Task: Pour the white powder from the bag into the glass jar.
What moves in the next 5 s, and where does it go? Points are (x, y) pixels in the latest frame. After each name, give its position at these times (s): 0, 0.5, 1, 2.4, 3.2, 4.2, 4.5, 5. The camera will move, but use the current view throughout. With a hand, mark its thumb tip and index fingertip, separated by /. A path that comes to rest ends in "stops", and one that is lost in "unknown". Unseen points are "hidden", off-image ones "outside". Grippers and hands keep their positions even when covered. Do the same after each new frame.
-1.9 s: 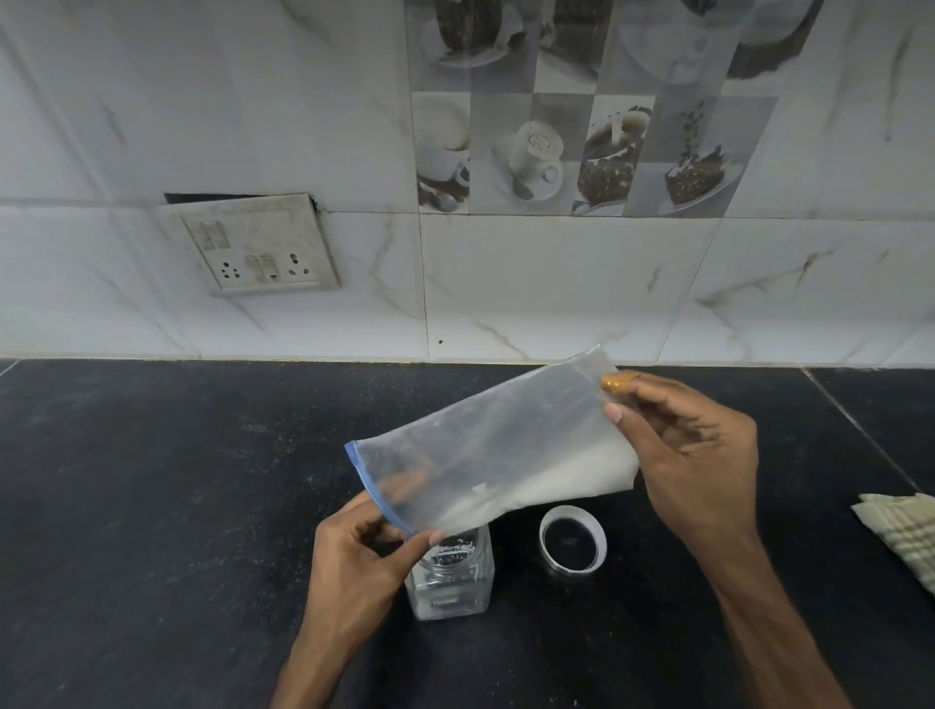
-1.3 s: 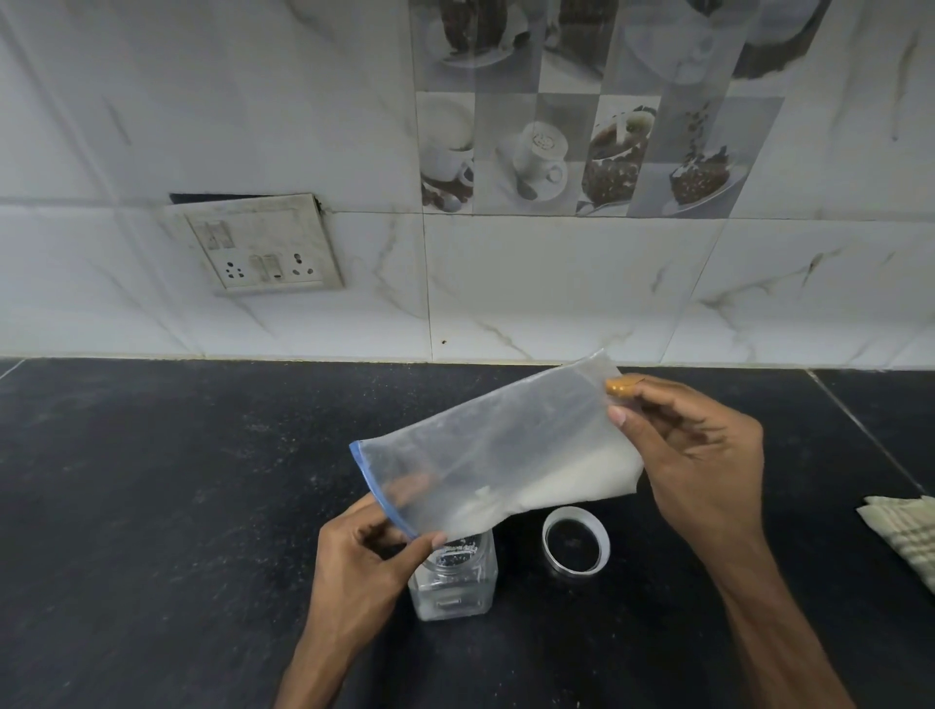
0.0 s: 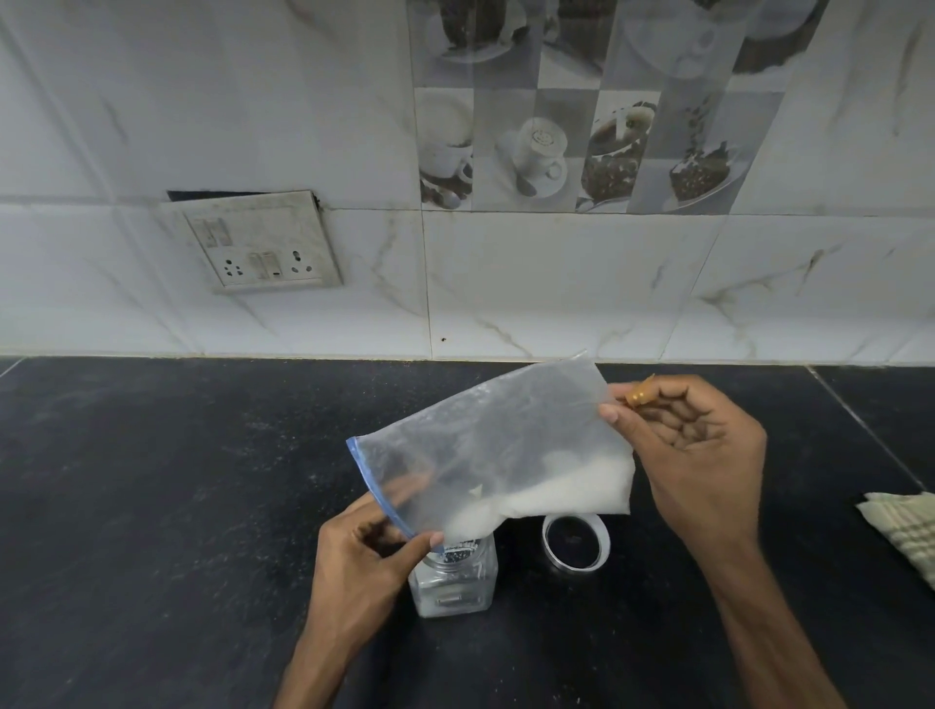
left hand: (444, 542)/(432, 478) (443, 541)/(433, 479) (444, 541)/(433, 499) (445, 538)/(433, 479) stops
right hand: (600, 415)/(627, 403) (608, 408)/(648, 419) (612, 411)/(592, 404) (608, 413)/(638, 373) (613, 415)/(643, 371) (608, 409)/(641, 366) (603, 408)/(635, 361) (609, 404)/(645, 358)

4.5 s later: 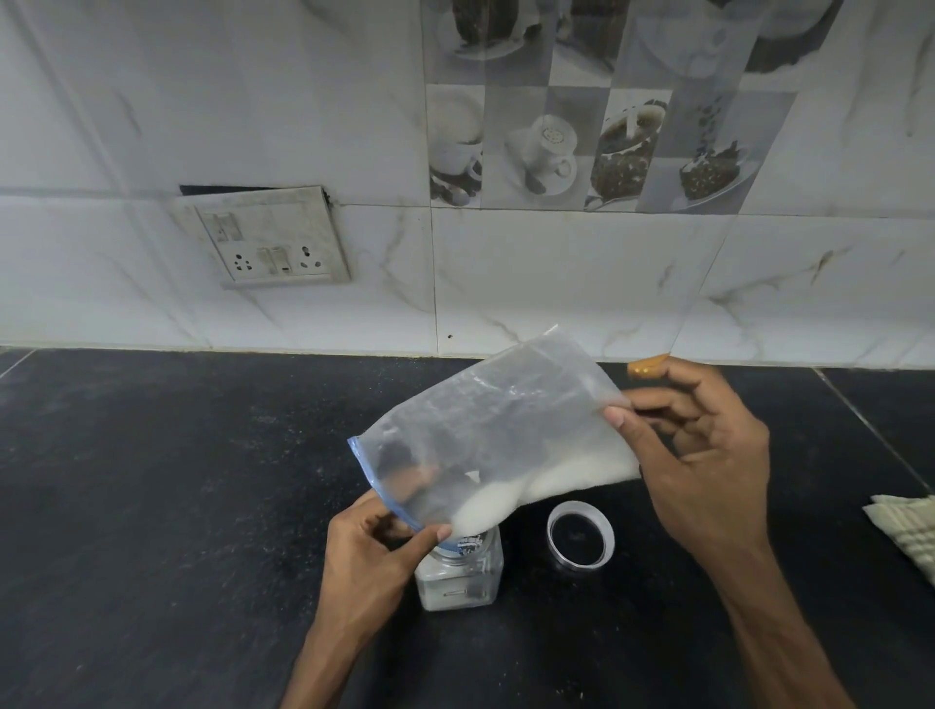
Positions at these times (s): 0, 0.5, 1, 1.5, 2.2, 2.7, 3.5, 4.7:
right hand: (612, 403)/(645, 356) (618, 399)/(655, 353) (617, 401)/(650, 358) (620, 404)/(651, 366) (618, 407)/(639, 393) (615, 425)/(612, 398) (619, 420)/(625, 403) (614, 431)/(617, 390)

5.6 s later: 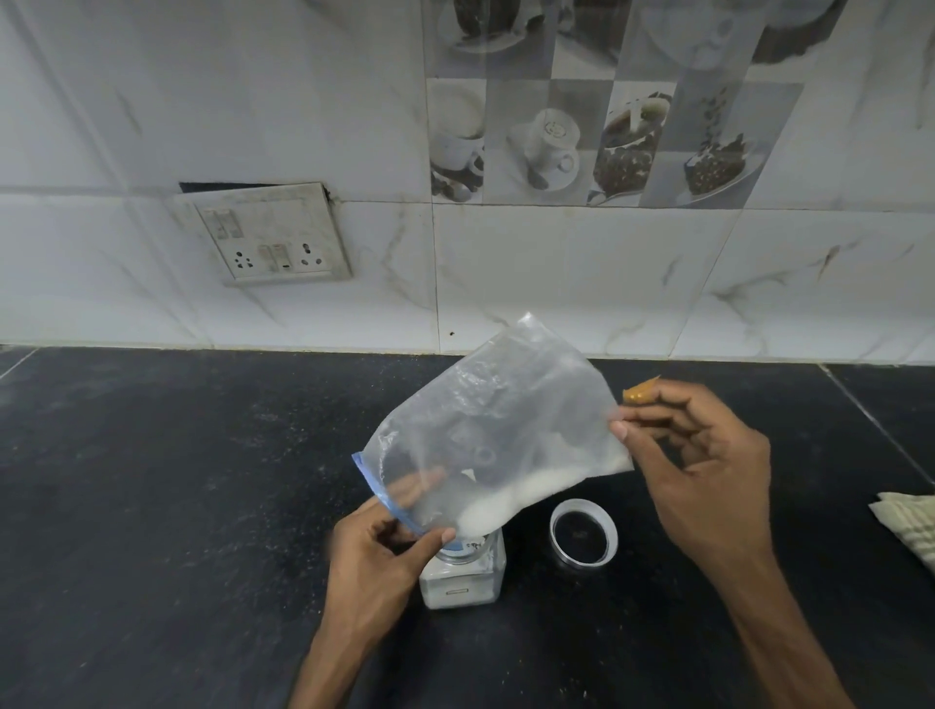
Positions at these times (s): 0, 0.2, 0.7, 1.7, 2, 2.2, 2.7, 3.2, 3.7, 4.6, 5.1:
right hand: (617, 421)/(639, 389) (622, 419)/(646, 390) (621, 418)/(641, 390) (625, 423)/(618, 416) (633, 418)/(628, 407) (635, 416)/(632, 402) (628, 414)/(625, 402) (587, 450)/(594, 385) (604, 440)/(631, 383) (599, 453)/(640, 411) (607, 451)/(645, 421)

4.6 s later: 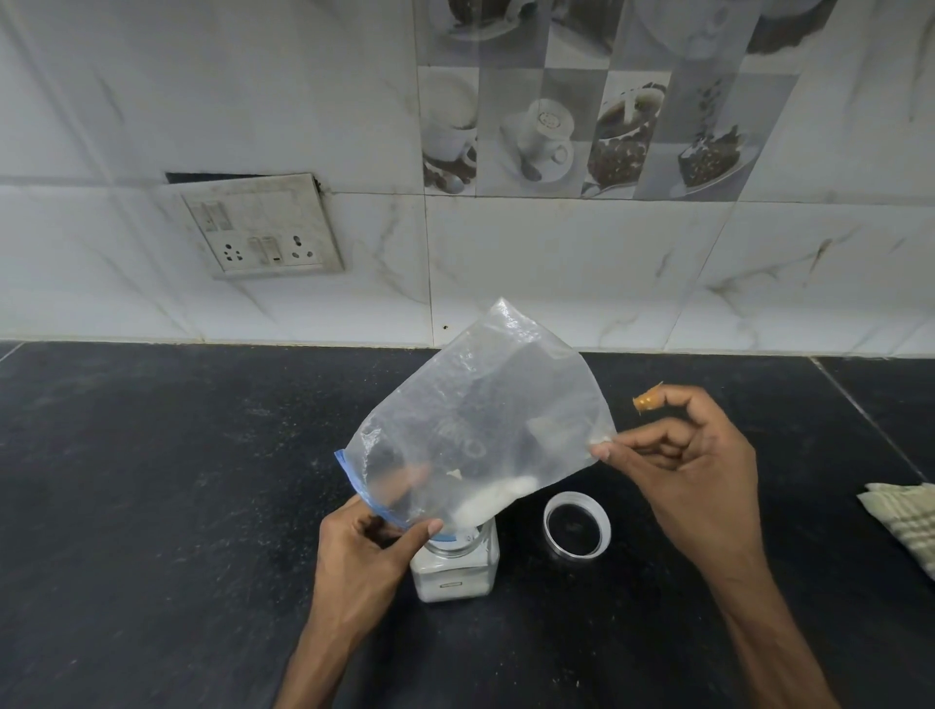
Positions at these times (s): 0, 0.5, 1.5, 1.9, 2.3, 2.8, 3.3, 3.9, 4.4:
left hand: (441, 530)/(427, 474) (441, 530)/(427, 474) (441, 531)/(427, 471) (442, 531)/(426, 475) (441, 529)/(425, 472) (441, 530)/(426, 501) (442, 529)/(426, 470) stops
right hand: (592, 445)/(633, 403) (600, 444)/(638, 414) (600, 456)/(608, 435) (595, 457)/(642, 432) (603, 463)/(641, 433) (604, 457)/(650, 431) (608, 462)/(633, 434) (619, 469)/(631, 444) (578, 480)/(628, 419)

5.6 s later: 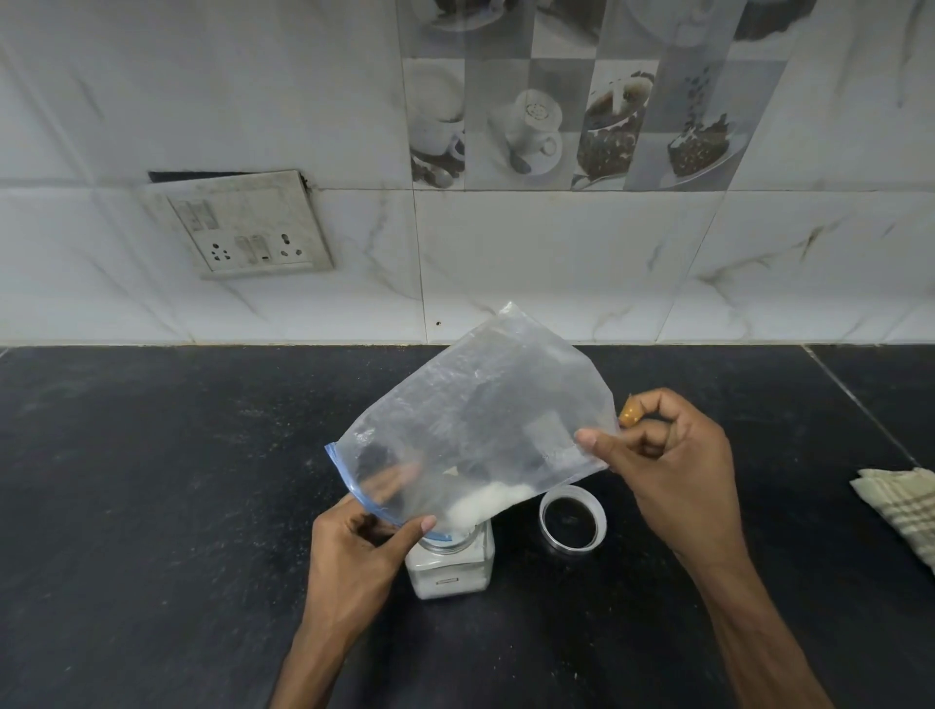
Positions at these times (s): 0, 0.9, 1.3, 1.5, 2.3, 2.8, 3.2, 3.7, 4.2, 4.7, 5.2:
clear plastic bag with blue zip: (476, 420) (474, 417) (470, 413) (470, 409) (465, 411) (463, 409) (457, 411) (441, 408) (454, 410) (460, 424) (469, 407)
left hand: (433, 527)/(419, 482) (436, 528)/(420, 475) (435, 527)/(418, 477) (435, 526)/(420, 474) (434, 527)/(419, 480) (432, 524)/(417, 466) (430, 528)/(413, 478) (424, 528)/(410, 483) (426, 527)/(409, 482) (426, 521)/(409, 473) (416, 503)/(408, 474)
right hand: (573, 435)/(620, 427) (575, 432)/(618, 404) (576, 423)/(619, 405) (578, 415)/(622, 404) (577, 406)/(626, 399) (577, 404)/(624, 397) (548, 442)/(601, 371) (468, 463)/(491, 421) (461, 499)/(475, 469) (466, 483)/(498, 450) (466, 494)/(506, 449)

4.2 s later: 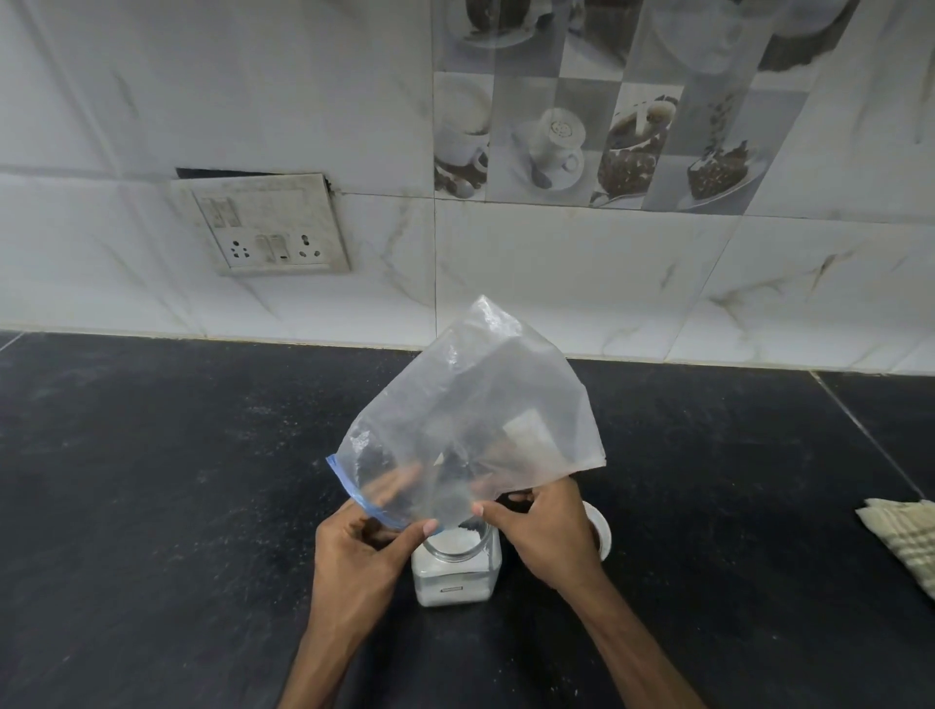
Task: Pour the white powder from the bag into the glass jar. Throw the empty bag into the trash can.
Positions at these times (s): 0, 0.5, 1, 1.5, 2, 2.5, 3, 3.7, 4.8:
clear plastic bag with blue zip: (469, 418) (474, 432) (485, 416) (465, 369) (421, 478) (448, 438) (414, 443) (399, 476) (393, 496)
left hand: (436, 533)/(422, 488) (437, 528)/(423, 479) (429, 509)/(423, 480) (387, 415)/(389, 390) (330, 393)/(351, 343) (385, 413)/(359, 347) (354, 420)/(345, 368) (327, 398)/(338, 420) (328, 484)/(351, 507)
right hand: (471, 507)/(487, 478) (477, 492)/(511, 460) (479, 502)/(520, 459) (561, 442)/(602, 298) (496, 449)/(495, 423) (501, 421)/(511, 431) (520, 422)/(551, 382) (487, 454)/(507, 403) (478, 441)/(445, 463)

